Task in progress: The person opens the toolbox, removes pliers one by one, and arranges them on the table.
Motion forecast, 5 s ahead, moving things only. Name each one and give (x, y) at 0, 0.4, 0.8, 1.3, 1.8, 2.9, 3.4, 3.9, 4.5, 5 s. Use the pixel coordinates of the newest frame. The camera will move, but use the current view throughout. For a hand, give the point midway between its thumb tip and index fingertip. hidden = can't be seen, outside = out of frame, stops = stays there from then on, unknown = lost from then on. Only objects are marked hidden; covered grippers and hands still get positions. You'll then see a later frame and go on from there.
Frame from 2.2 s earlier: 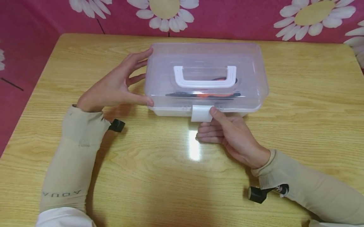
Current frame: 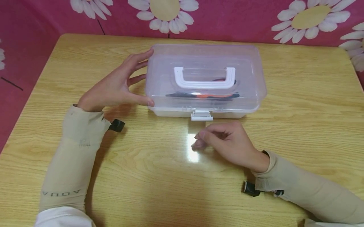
right hand: (200, 137) (201, 140) (207, 135) (227, 114) (252, 90) (265, 70) (257, 74) (253, 75) (250, 81) (251, 83)

